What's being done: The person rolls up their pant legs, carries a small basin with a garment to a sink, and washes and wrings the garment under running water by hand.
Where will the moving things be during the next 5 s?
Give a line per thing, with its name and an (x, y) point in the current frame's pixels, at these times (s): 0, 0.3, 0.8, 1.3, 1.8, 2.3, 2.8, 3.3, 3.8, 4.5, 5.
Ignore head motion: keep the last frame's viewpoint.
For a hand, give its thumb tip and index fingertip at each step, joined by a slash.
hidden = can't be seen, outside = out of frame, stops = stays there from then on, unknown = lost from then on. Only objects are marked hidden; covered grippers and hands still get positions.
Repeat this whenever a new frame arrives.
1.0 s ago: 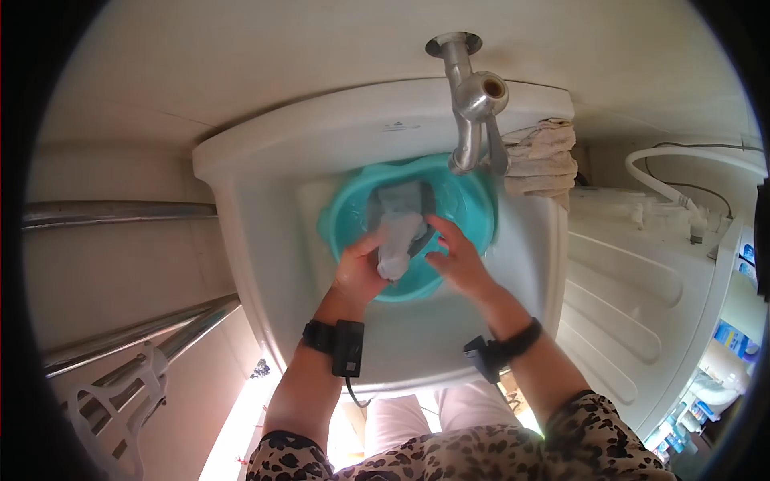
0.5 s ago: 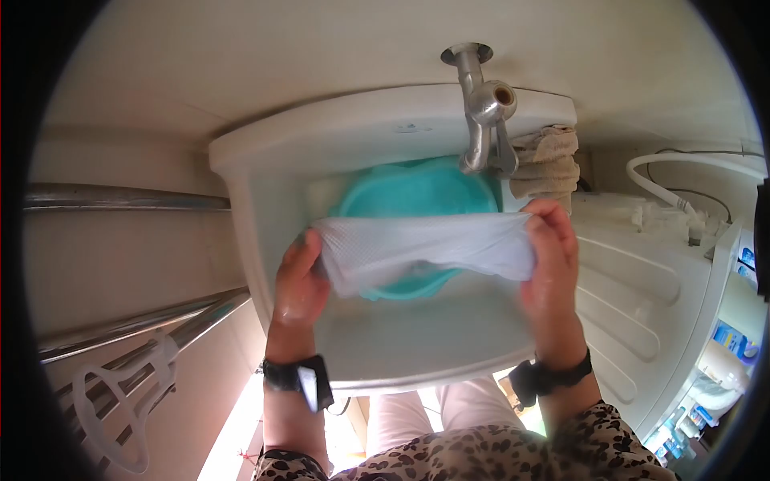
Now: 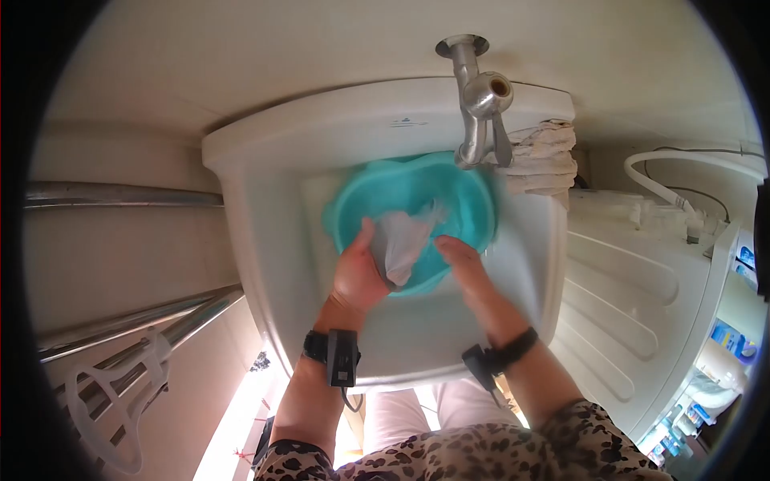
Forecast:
light gray garment: (403, 242) (398, 242) (396, 229) (390, 223) (454, 241) (432, 238) (400, 216) (413, 248) outside (427, 469) (420, 480)
left hand: (370, 220)/(405, 218) (360, 228)/(392, 223) (362, 216)/(400, 205) (428, 218)/(442, 222) (406, 247)/(401, 242) (328, 238)/(322, 230) (382, 258)/(390, 245) (379, 282)/(377, 247) outside/(427, 466) (459, 478)/(382, 415) (403, 461)/(368, 400)
right hand: (439, 246)/(436, 239) (449, 226)/(444, 224) (440, 250)/(447, 239) (434, 249)/(433, 243) (514, 228)/(491, 211) (544, 231)/(550, 207) (443, 236)/(434, 224) (476, 269)/(482, 258) (519, 376)/(569, 274) outside/(431, 435) outside/(364, 442)

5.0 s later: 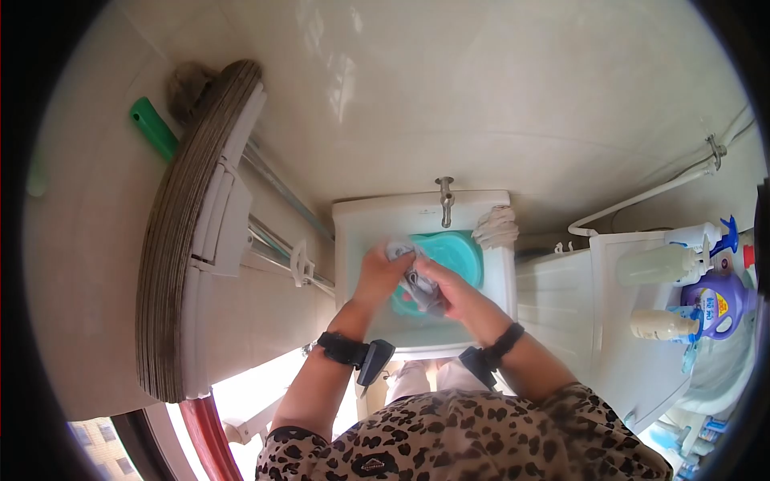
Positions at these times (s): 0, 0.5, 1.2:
light gray garment: (415, 279) (443, 273) (422, 288)
left hand: (411, 255)/(406, 249) (408, 277)/(425, 244) (422, 308)/(421, 300)
right hand: (423, 261)/(403, 265) (445, 266)/(426, 274) (429, 297)/(426, 278)

